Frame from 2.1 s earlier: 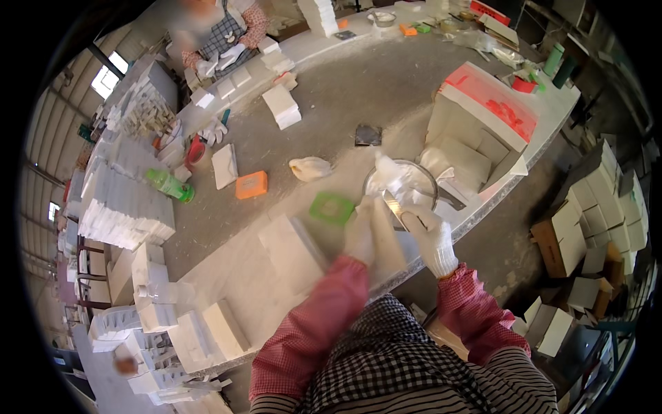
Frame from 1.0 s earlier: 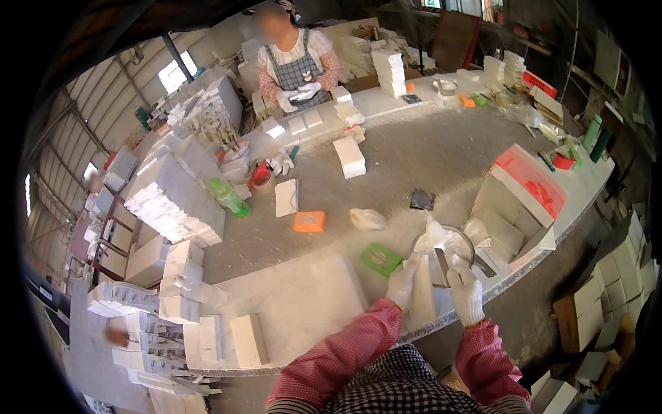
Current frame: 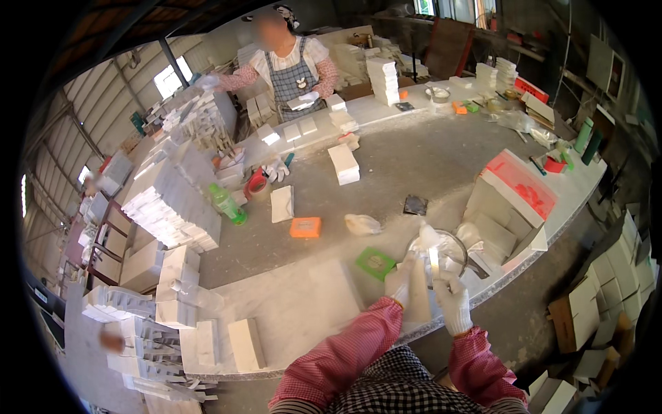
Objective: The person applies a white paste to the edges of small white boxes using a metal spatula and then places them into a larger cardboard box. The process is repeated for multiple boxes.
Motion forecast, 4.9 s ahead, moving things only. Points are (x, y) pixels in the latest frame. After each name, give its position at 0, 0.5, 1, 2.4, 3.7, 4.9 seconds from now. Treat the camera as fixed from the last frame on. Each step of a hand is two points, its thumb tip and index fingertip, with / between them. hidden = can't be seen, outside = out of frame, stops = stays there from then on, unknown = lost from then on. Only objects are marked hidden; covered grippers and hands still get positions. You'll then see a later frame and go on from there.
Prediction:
left hand: (410, 254)/(417, 267) (408, 260)/(411, 264) (405, 260)/(413, 261) (402, 257)/(404, 260) (406, 259)/(412, 266) (403, 260)/(408, 264)
right hand: (438, 283)/(437, 277) (438, 283)/(432, 283) (427, 280)/(421, 280) (445, 278)/(444, 275) stops

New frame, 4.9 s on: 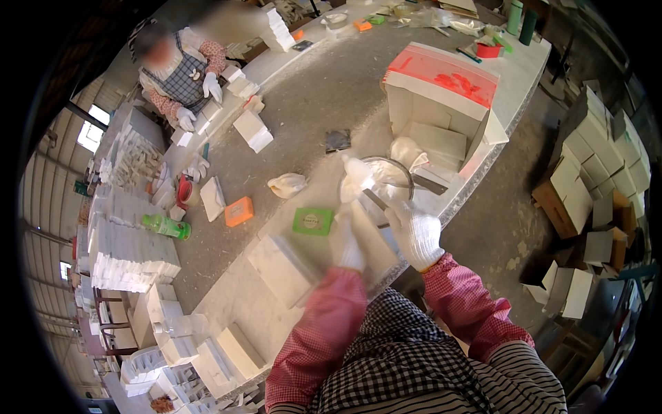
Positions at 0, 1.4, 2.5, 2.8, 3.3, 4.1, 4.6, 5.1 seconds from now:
flat metal spatula: (376, 201) (382, 219) stops
piping bag of white paste: (357, 171) (360, 173) (382, 203) (380, 202) (381, 203) (381, 203) (379, 203) (363, 164)
left hand: (343, 206)/(354, 206) (353, 206)/(356, 208) (352, 206)/(361, 207) (351, 205)/(359, 206) (351, 205)/(360, 205) (353, 207)/(362, 206) (361, 211)/(363, 208) (356, 209)/(361, 207)
right hand: (389, 214)/(390, 206) (374, 183)/(380, 177) (389, 205)/(389, 203) (387, 205)/(389, 203) (386, 204)/(389, 203) (386, 205)/(389, 204) (385, 200)/(385, 198) (364, 170)/(359, 164)

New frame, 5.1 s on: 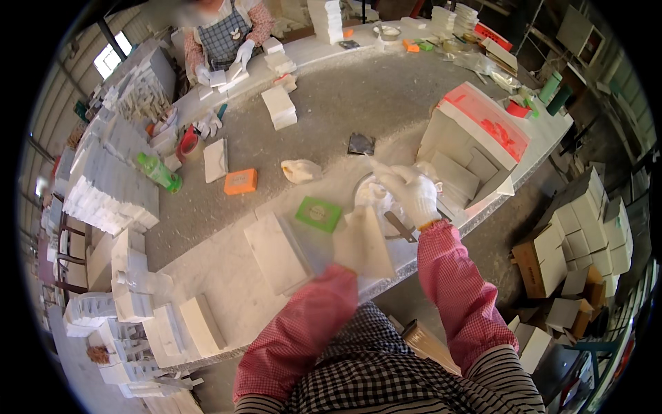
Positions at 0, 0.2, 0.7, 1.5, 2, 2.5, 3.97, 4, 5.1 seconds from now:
white rectangular block: (374, 243) (376, 244) (372, 244) (371, 244) (369, 244) (355, 230) (354, 227) (355, 226) (357, 221)
flat metal spatula: (398, 226) (398, 226) (398, 226) (398, 226) (398, 226) (410, 222) (423, 204) (423, 204) (407, 217)
left hand: (357, 215)/(361, 215) (359, 212)/(363, 214) (351, 208)/(360, 217) (350, 208)/(356, 212) (353, 207)/(360, 217) (347, 188)/(339, 191) (353, 183)/(350, 187) (352, 183)/(350, 188) (356, 179)/(366, 185)
right hand: (384, 180)/(379, 173) (385, 184)/(383, 165) (386, 172)/(387, 169) (394, 178)/(392, 174) (398, 214)/(404, 212) (401, 230)/(400, 215) (402, 217)/(402, 204) (402, 217)/(402, 204) (408, 221)/(405, 212)

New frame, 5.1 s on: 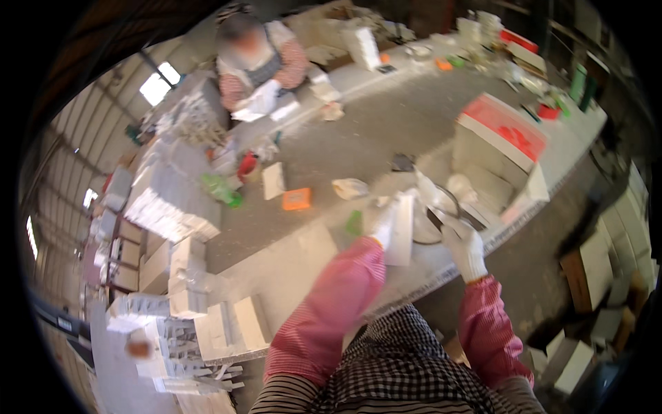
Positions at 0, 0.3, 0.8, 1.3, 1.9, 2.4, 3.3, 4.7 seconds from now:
white rectangular block: (401, 230) (403, 234) (398, 235) (400, 212) (393, 277) (402, 278) (404, 278) (408, 277)
flat metal spatula: (435, 219) (432, 208) (433, 208) (441, 218) (441, 235) (429, 269) stops
left hand: (399, 193)/(409, 198) (402, 195)/(405, 201) (395, 196)/(397, 198) (419, 186)/(390, 179) (400, 250)/(385, 250) (407, 259)/(393, 255) (414, 289)/(410, 255) (417, 287)/(413, 257)
right hand: (445, 229)/(443, 221) (443, 220)/(442, 211) (444, 224)/(444, 215) (447, 234)/(447, 222) (449, 255)/(451, 251) (444, 280)/(443, 278) (436, 276)/(435, 272) (435, 281)/(435, 276)

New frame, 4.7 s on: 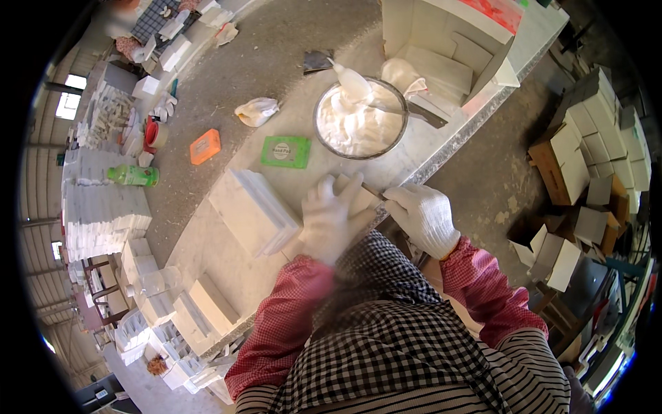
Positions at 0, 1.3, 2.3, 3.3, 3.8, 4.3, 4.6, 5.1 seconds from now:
white rectangular block: (357, 204) (363, 197) (236, 209) (266, 193) (268, 197) (270, 200) (275, 196) (276, 197)
flat metal spatula: (375, 193) (387, 185) (286, 178) (301, 164) (319, 190) (270, 160) (265, 154) (272, 148)
left hand: (373, 213)/(357, 177) (373, 215)/(354, 173) (255, 215)/(226, 207) (270, 173)/(242, 171) (271, 171)/(249, 175) (242, 169)/(230, 170) (246, 164)/(233, 158) (246, 163)/(231, 160)
right hand: (392, 203)/(391, 196) (407, 195)/(406, 194) (296, 190)/(303, 198) (312, 186)/(302, 192) (321, 185)/(326, 194) (284, 183)/(281, 180) (278, 174)/(275, 167) (276, 175)/(275, 175)

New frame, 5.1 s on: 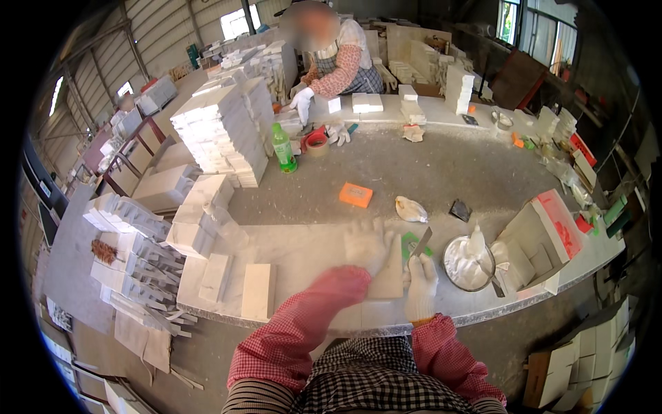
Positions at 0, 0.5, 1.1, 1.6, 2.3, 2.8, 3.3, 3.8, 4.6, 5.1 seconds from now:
flat metal spatula: (423, 242) (408, 244) (403, 243) (401, 241) (401, 240) hidden hidden hidden hidden hidden
left hand: (390, 234)/(378, 222) (389, 236)/(380, 226) (390, 238)/(388, 228) (392, 240)/(389, 231) (388, 241)/(386, 235) (389, 241)/(387, 238) (388, 242)/(385, 238) (387, 238)/(384, 234) stops
right hand: (413, 258)/(408, 258) (408, 261)/(408, 260) (404, 258)/(403, 263) (399, 259)/(400, 261) (400, 259)/(401, 261) (398, 253)/(399, 255) (398, 258)/(398, 259) (393, 260)/(394, 259) (392, 258)/(391, 258) (391, 248)/(390, 248)

